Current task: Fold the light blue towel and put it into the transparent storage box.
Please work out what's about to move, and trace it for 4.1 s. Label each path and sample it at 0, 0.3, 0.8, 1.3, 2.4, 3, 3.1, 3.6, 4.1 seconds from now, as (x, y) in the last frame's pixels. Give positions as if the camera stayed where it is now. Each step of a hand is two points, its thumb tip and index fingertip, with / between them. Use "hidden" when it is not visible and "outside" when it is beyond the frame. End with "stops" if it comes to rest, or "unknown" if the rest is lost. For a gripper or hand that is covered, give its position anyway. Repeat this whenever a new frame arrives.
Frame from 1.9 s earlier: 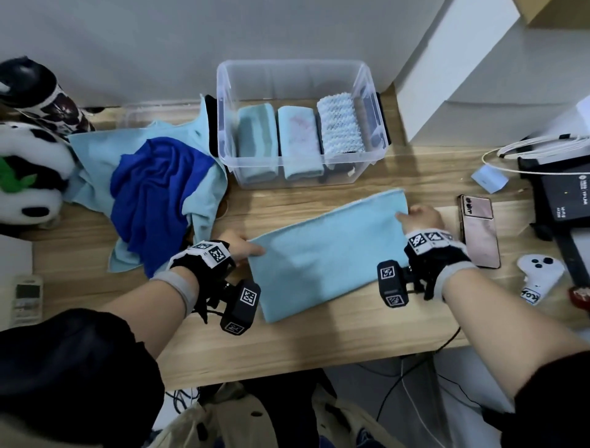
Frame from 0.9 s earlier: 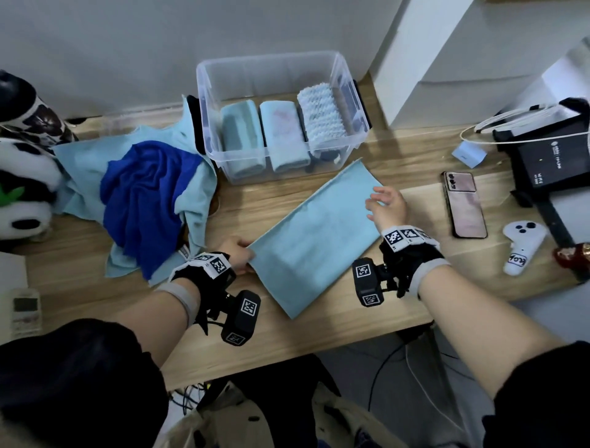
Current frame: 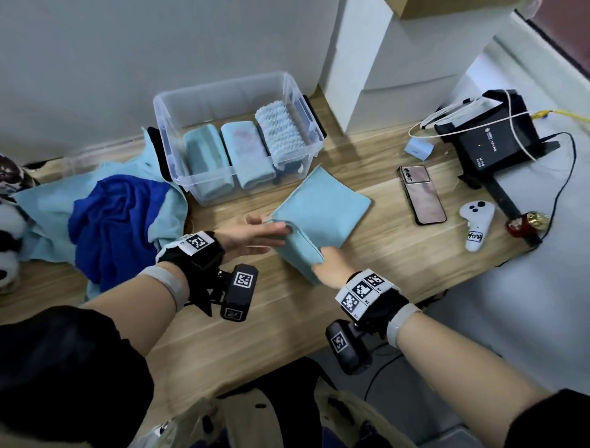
light blue towel: (318, 219) (314, 232) (317, 234) (318, 233) (309, 238) (309, 239) (307, 238) (299, 248) (296, 251)
left hand: (285, 225)/(289, 225) (268, 253)/(262, 256) (276, 241)/(275, 244) (281, 247)/(275, 248) (275, 261)/(270, 256) (279, 251)/(275, 255) (279, 252)/(275, 255) (264, 238)/(262, 244) (249, 240)/(255, 250)
right hand: (314, 265)/(311, 263) (321, 281)/(329, 284) (338, 264)/(335, 268) (344, 265)/(353, 265) (330, 253)/(337, 246) (343, 252)/(350, 239) (328, 253)/(334, 235) (315, 262)/(322, 264) (307, 246)/(318, 240)

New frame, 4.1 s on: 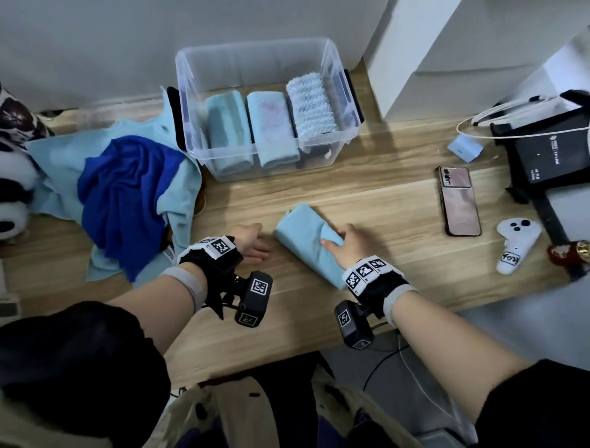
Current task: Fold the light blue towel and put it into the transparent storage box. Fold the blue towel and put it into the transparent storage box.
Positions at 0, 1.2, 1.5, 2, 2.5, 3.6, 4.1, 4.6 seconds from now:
light blue towel: (310, 242) (277, 213) (261, 140) (260, 83) (273, 112) (266, 116) stops
dark blue towel: (129, 199) (129, 199) (129, 199) (129, 199) (129, 199) (129, 199) (143, 183) (140, 182)
left hand: (263, 225)/(267, 236) (277, 218)/(279, 204) (254, 137)/(258, 127) (251, 93)/(254, 97) (269, 114)/(268, 123) (114, 200)/(118, 198) (160, 235)/(146, 228) (160, 230)/(149, 241)
right hand: (323, 240)/(336, 235) (292, 193)/(289, 191) (292, 113)/(293, 114) (362, 99)/(364, 86) (359, 98)/(359, 92) (245, 200)/(234, 202) (219, 222)/(210, 225) (239, 231)/(229, 234)

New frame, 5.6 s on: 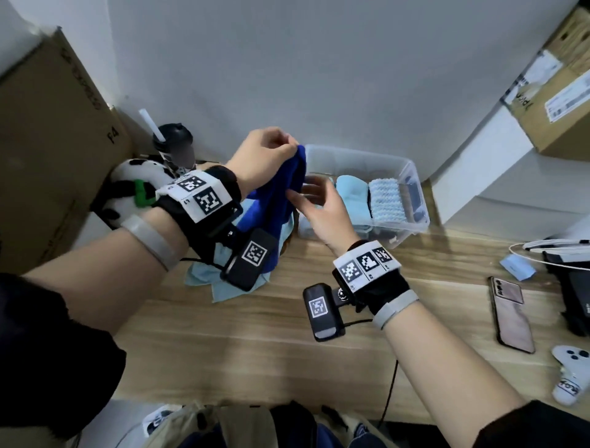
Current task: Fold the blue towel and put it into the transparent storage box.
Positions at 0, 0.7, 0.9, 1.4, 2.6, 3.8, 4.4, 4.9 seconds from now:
dark blue towel: (275, 203) (363, 247) (374, 250) (365, 262) (351, 325) (353, 307) (382, 297) (392, 295)
left hand: (292, 146)/(297, 150) (365, 226)/(365, 214) (350, 238)/(340, 235) (320, 199)/(323, 196) (299, 289)/(305, 287) (314, 298)/(312, 296) (343, 276)/(343, 267) (356, 280)/(371, 279)
right hand: (287, 192)/(300, 181) (438, 210)/(431, 221) (442, 214)/(439, 229) (438, 242)/(436, 239) (414, 321)/(409, 323) (410, 284)/(415, 278) (337, 310)/(353, 308) (348, 296)/(364, 292)

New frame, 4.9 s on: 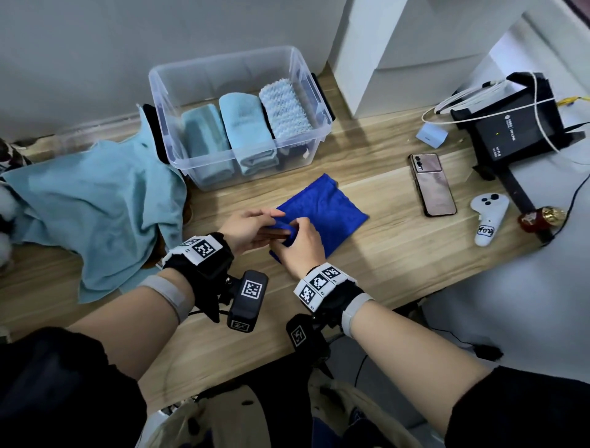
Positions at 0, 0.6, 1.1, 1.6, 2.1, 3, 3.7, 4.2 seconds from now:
dark blue towel: (321, 214) (311, 225) (305, 246) (305, 245) (305, 246) (307, 235) (312, 234) (307, 236)
left hand: (272, 219)/(286, 213) (259, 226)/(265, 232) (262, 253)/(258, 258) (268, 254)/(263, 247) (265, 251)/(265, 247) (267, 255)/(261, 248) (282, 235)/(277, 233) (275, 244)/(272, 243)
right hand: (272, 239)/(289, 226) (296, 266)/(299, 271) (310, 280)/(316, 289) (315, 269)/(330, 277) (313, 285)/(321, 281) (298, 275)/(301, 270) (325, 251)/(335, 241) (324, 248)/(334, 233)

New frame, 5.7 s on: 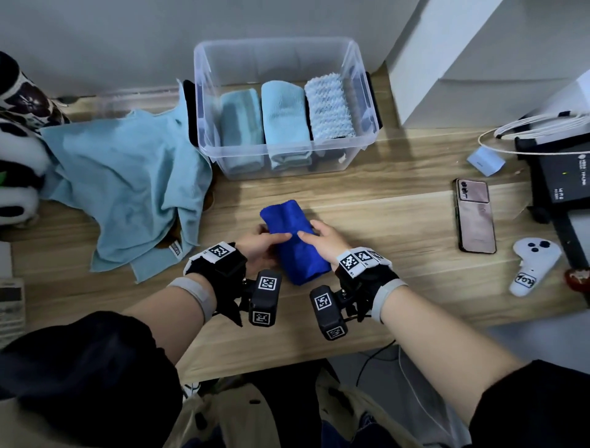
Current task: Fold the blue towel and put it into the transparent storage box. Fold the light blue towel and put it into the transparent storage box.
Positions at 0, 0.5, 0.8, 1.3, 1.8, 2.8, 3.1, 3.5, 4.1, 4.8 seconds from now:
dark blue towel: (295, 242) (298, 209) (310, 122) (341, 80) (332, 105) (324, 104) stops
light blue towel: (134, 180) (134, 180) (134, 180) (134, 180) (134, 180) (134, 180) (148, 170) (150, 168) (235, 188) (299, 190)
left hand: (292, 238)/(285, 232) (294, 208)/(295, 179) (298, 119)/(303, 96) (332, 79)/(333, 61) (324, 96)/(326, 100) (137, 214)/(133, 212) (129, 222)/(120, 215) (130, 188)/(124, 180) (144, 105)/(158, 65) (287, 169)/(270, 145)
right hand: (289, 230)/(304, 220) (337, 175)/(332, 181) (388, 132)/(384, 128) (388, 122)/(380, 120) (382, 121)/(372, 131) (232, 212)/(226, 215) (182, 209)/(192, 210) (166, 170)/(176, 174) (176, 141)/(156, 102) (335, 115)/(316, 68)

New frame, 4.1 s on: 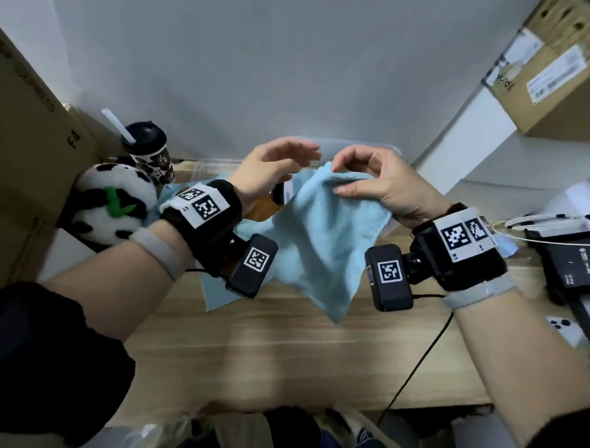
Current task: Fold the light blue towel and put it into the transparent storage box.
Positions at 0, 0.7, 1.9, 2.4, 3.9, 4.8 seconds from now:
light blue towel: (323, 236) (377, 243) (385, 193) (376, 271) (355, 308) (351, 303)
left hand: (295, 173)/(316, 154) (398, 219)/(387, 204) (298, 116)/(317, 134) (317, 246)/(321, 257) (307, 270)/(292, 268) (293, 289)/(291, 282)
right hand: (333, 195)/(335, 174) (437, 191)/(432, 168) (542, 159)/(523, 154) (458, 264)/(456, 273) (418, 299)/(421, 315) (416, 304)/(417, 309)

